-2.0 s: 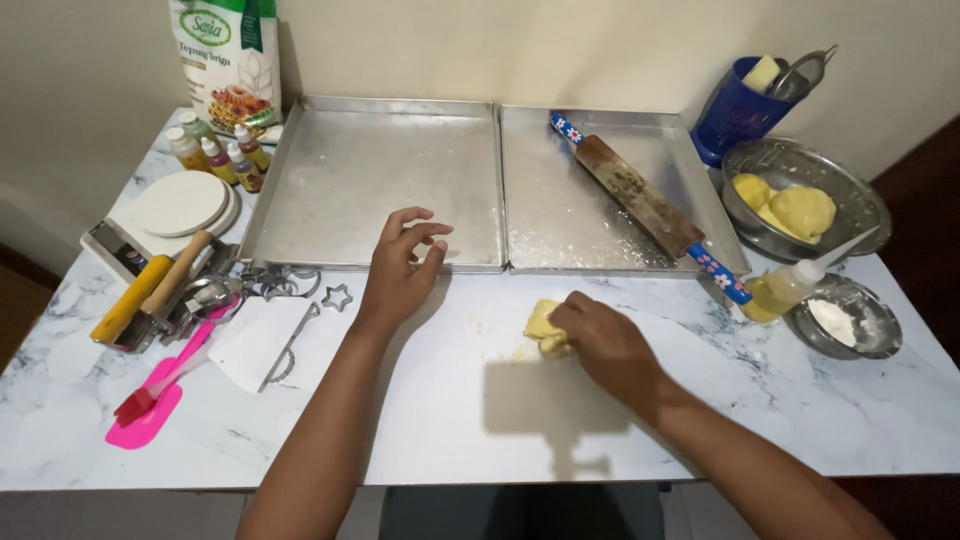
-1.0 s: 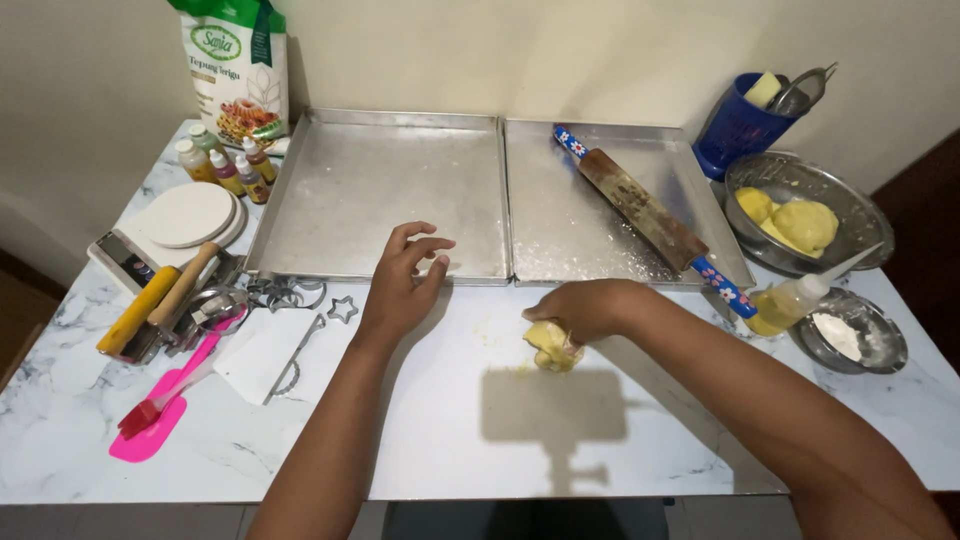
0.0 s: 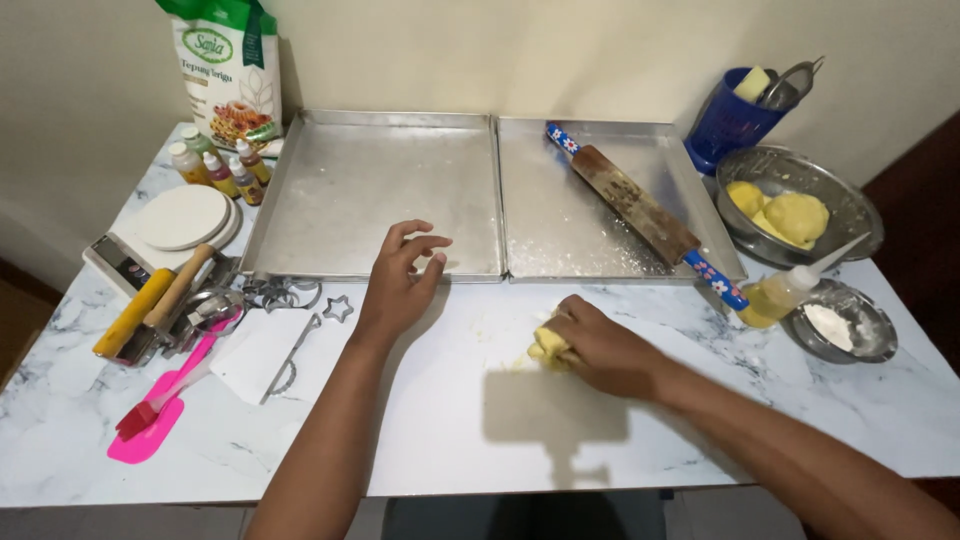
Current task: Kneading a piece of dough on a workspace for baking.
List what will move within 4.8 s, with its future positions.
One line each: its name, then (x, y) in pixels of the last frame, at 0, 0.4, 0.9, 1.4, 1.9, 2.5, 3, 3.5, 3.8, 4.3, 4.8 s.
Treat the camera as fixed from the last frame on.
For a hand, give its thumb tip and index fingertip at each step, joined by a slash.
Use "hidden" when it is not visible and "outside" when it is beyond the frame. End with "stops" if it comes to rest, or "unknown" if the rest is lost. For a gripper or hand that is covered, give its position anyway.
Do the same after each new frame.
small piece of yellow dough: (549, 347) (560, 321) (551, 330) (503, 342) (500, 296) (476, 309) (476, 313) (478, 324) (489, 345) (514, 373) (504, 374)
left hand: (442, 257)/(449, 243) (440, 256)/(447, 242) (441, 256)/(447, 242) (438, 256)/(445, 241) (435, 256)/(442, 240) (434, 254)/(440, 238) (420, 287)/(428, 274) (425, 277)/(431, 273) stops
right hand: (560, 358)/(547, 329) (587, 343)/(572, 278) (557, 371)/(549, 309) (520, 373)/(495, 313) (512, 315)/(505, 267) (498, 310)/(474, 285) (498, 313)/(479, 286) (496, 323)/(473, 308) (512, 343)/(489, 332) (541, 396)/(511, 366) (531, 392)/(483, 341)

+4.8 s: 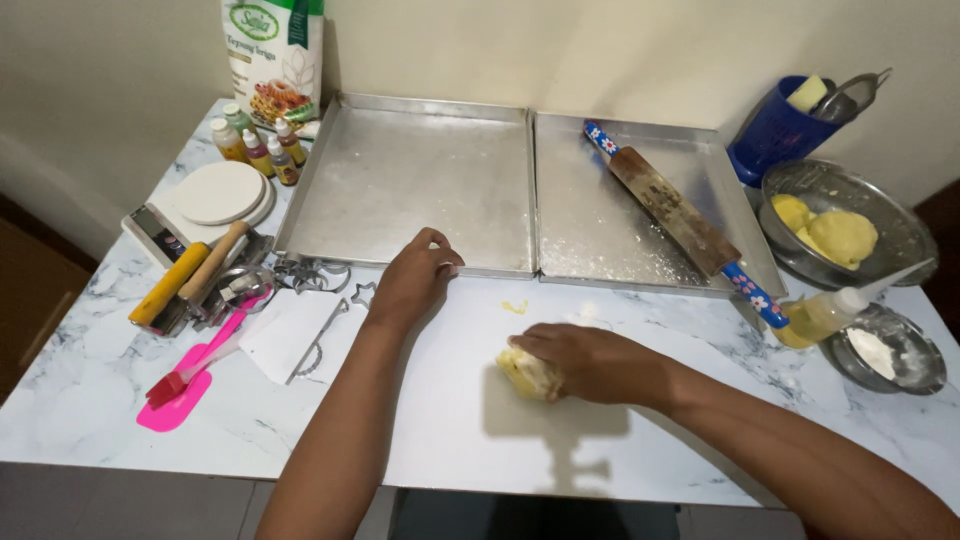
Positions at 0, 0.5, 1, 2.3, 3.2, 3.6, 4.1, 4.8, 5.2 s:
small piece of yellow dough: (528, 374) (503, 334) (534, 308) (603, 318) (522, 343) (517, 342) (506, 346) (518, 362) (515, 362)
right hand: (555, 394)/(509, 338) (524, 343)/(505, 310) (540, 323)/(539, 303) (603, 324)/(613, 313) (554, 347)/(533, 327) (507, 349)/(518, 315) (507, 371)/(506, 334) (514, 368)/(513, 351) (520, 375)/(509, 351)

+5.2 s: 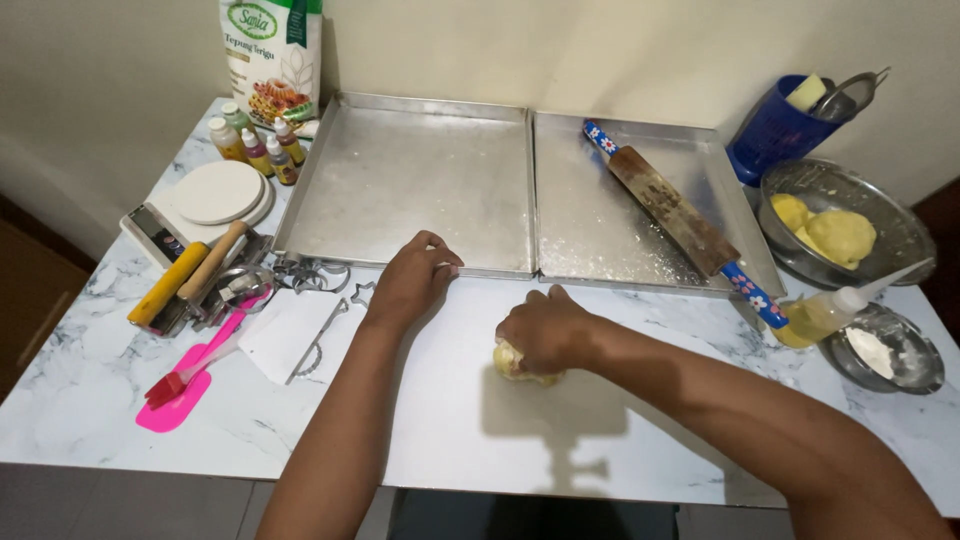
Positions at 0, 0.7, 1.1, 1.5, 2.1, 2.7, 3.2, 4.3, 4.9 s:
small piece of yellow dough: (514, 361) (547, 344) (581, 352) (564, 347) (564, 349) (557, 351) (542, 349) (553, 347) (546, 351)
right hand: (520, 375)/(508, 350) (538, 348)/(529, 327) (602, 359)/(563, 334) (581, 341)/(557, 331) (597, 355)/(562, 325) (582, 371)/(548, 343) (571, 354)/(540, 340) (578, 354)/(530, 320) (568, 351)/(539, 329)

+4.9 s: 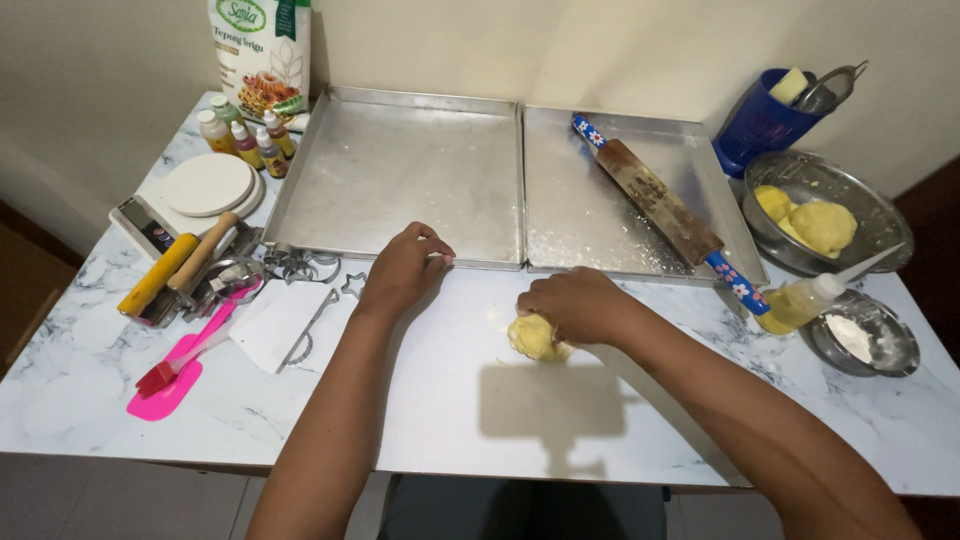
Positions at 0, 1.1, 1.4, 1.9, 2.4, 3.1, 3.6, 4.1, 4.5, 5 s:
small piece of yellow dough: (535, 337) (546, 339) (515, 306) (516, 340) (622, 322) (577, 292) (576, 320) (577, 328) stops
left hand: (448, 261)/(450, 258) (450, 260)/(450, 259) (450, 262)/(451, 259) (449, 262)/(449, 260) (449, 259)/(449, 260) (450, 263)/(449, 260) (451, 262)/(450, 261) (452, 264)/(452, 260) (459, 251)/(453, 226) (459, 256)/(455, 231)
right hand: (557, 337)/(529, 316) (567, 363)/(539, 328) (533, 317)/(510, 299) (526, 350)/(498, 339) (637, 347)/(626, 308) (576, 305)/(562, 254) (581, 326)/(563, 272) (582, 335)/(566, 308) (576, 334)/(570, 315) (600, 332)/(573, 309)

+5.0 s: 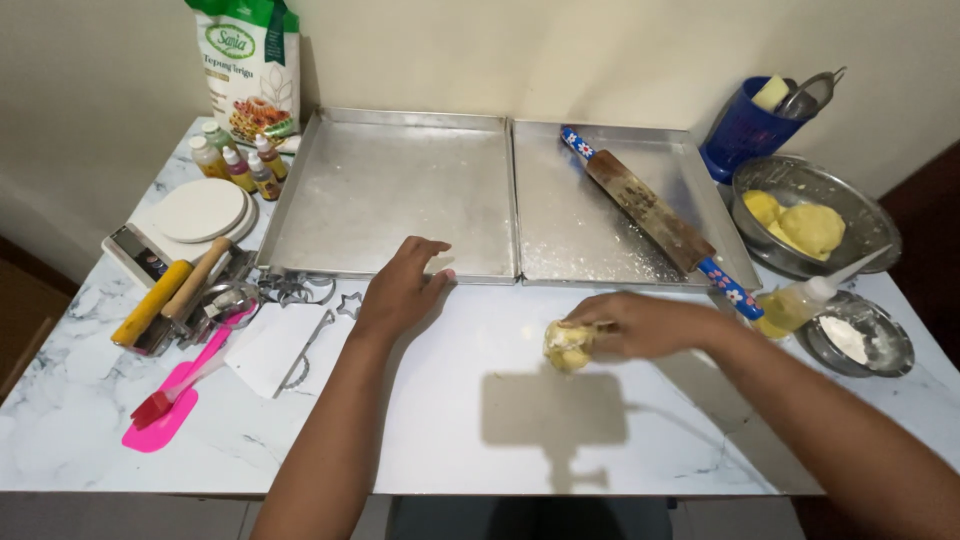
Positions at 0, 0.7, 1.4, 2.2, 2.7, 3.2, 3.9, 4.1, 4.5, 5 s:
small piece of yellow dough: (567, 345) (564, 345) (554, 346) (567, 348) (557, 349) (549, 341) (567, 353) (590, 369) (598, 364) (582, 381)
left hand: (451, 272)/(446, 248) (457, 274)/(451, 250) (473, 273)/(468, 248) (467, 283)/(464, 260) (470, 282)/(468, 258) (470, 281)/(469, 256) (465, 281)/(462, 258) stops
right hand: (594, 344)/(567, 321) (583, 358)/(545, 334) (569, 339)/(551, 332) (575, 355)/(567, 330) (590, 354)/(555, 336) (572, 347)/(561, 333) (571, 378)/(560, 334) (604, 396)/(568, 353) (611, 386)/(579, 354) (591, 391)/(552, 373)

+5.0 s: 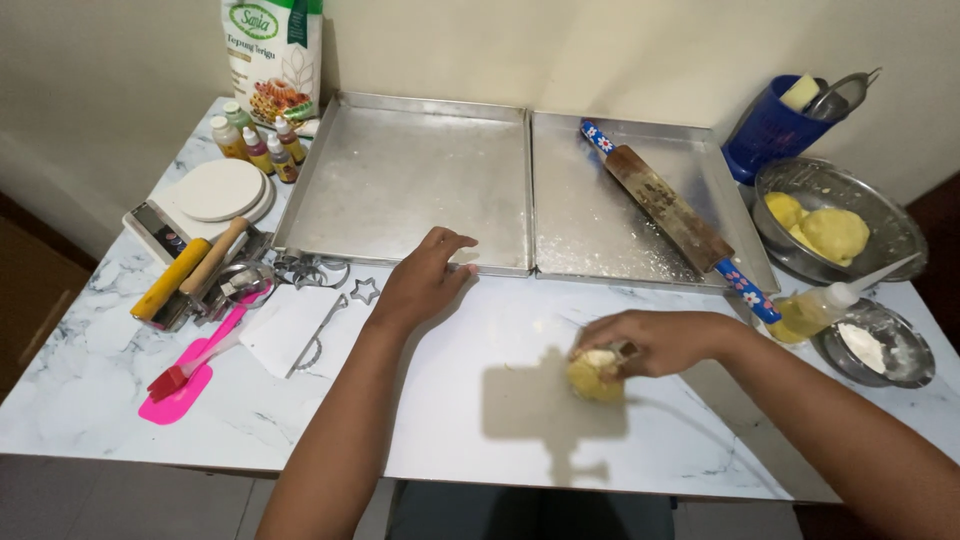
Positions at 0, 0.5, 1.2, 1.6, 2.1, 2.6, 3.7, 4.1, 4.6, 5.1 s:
small piece of yellow dough: (594, 375) (542, 358) (535, 351) (545, 354) (541, 349) (531, 352) (560, 361) (558, 359) (546, 360) (543, 352)
right hand: (603, 386)/(564, 366) (558, 368)/(526, 341) (554, 348)/(535, 336) (579, 354)/(547, 333) (565, 359)/(524, 337) (549, 362)/(526, 341) (576, 376)/(537, 335) (583, 375)/(539, 343) (568, 356)/(535, 350) (562, 354)/(537, 331)

